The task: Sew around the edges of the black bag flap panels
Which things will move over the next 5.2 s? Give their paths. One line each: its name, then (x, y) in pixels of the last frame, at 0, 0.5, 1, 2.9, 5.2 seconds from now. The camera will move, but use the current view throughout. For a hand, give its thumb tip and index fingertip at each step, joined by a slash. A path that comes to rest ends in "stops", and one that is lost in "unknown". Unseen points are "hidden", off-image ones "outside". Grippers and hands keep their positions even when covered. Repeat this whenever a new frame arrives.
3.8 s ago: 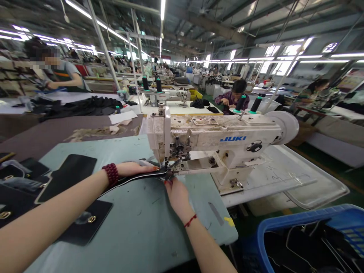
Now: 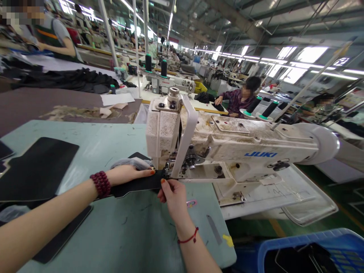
black bag flap panel with plastic-wrapped handle: (135, 180) (135, 182) (134, 180) (134, 175) (137, 197)
left hand: (153, 172)/(141, 184) (153, 200)/(154, 197) (158, 182)/(152, 197) (161, 173)/(158, 183) (162, 177)/(164, 187)
right hand: (162, 179)/(161, 192) (162, 178)/(162, 192) (163, 182)/(162, 191) (305, 125)/(312, 130) (341, 144)/(320, 148)

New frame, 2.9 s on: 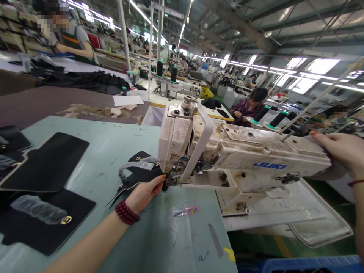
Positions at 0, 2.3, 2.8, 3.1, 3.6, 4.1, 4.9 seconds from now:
black bag flap panel with plastic-wrapped handle: (139, 176) (141, 198) (142, 204) (144, 208) (153, 218) (157, 221) (152, 222)
left hand: (166, 175)/(161, 186) (167, 180)/(167, 190) (157, 176)/(159, 167) (164, 176)/(165, 169) (167, 180)/(167, 182) (165, 176)/(167, 178) (161, 201)/(164, 204)
right hand: (316, 139)/(323, 144) (355, 161)/(332, 164) (330, 190)/(318, 186) (212, 205)/(205, 199) (165, 187)/(161, 198) (165, 187)/(165, 197) (167, 216)/(163, 229)

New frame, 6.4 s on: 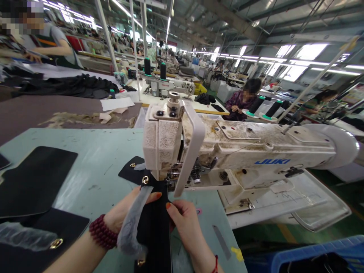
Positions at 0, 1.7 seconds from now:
black bag flap panel with plastic-wrapped handle: (151, 218) (147, 208)
left hand: (164, 193)/(164, 192) (165, 184)/(167, 187)
right hand: (167, 201)/(168, 217) (165, 188)/(166, 203)

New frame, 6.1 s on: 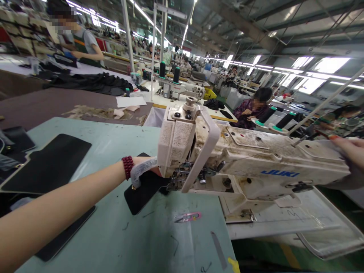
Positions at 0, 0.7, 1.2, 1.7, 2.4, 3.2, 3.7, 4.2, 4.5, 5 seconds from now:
white sewing machine handwheel: (351, 161) (354, 163) (359, 168) (359, 168) (359, 168) (359, 168) (356, 165) outside stops
right hand: (333, 143)/(340, 152) (340, 148)/(346, 156) (362, 195)/outside (164, 198)/(162, 211) (172, 201)/(168, 213) (349, 184)/(328, 184) (334, 140)/(344, 153) (238, 202)/(231, 194) (179, 190)/(180, 201) (177, 191)/(181, 203)

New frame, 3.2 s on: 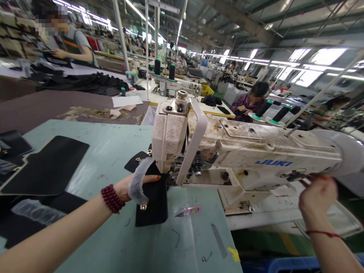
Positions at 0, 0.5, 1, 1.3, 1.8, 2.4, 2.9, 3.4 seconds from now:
black bag flap panel with plastic-wrapped handle: (152, 190) (153, 190) (154, 193) (156, 195) (156, 193) (154, 191) (156, 187) (148, 182)
right hand: (342, 171)/(322, 173) (327, 130)/(337, 142) (235, 194)/(228, 187) (177, 186)/(180, 196) (176, 187)/(181, 198) (175, 185)/(179, 196) (171, 187)/(170, 198) (163, 198)/(160, 208)

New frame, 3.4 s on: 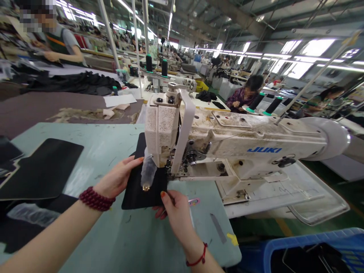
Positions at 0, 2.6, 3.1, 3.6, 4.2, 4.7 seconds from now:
black bag flap panel with plastic-wrapped handle: (146, 177) (142, 163) (132, 177) (133, 182) (135, 187) (127, 189)
left hand: (145, 163)/(147, 158) (159, 171)/(159, 172) (165, 181)/(163, 181) unknown
right hand: (161, 191)/(159, 202) (164, 178)/(158, 186) (172, 188)/(166, 197) (175, 186)/(170, 194) (162, 178)/(164, 194) (164, 179)/(164, 192)

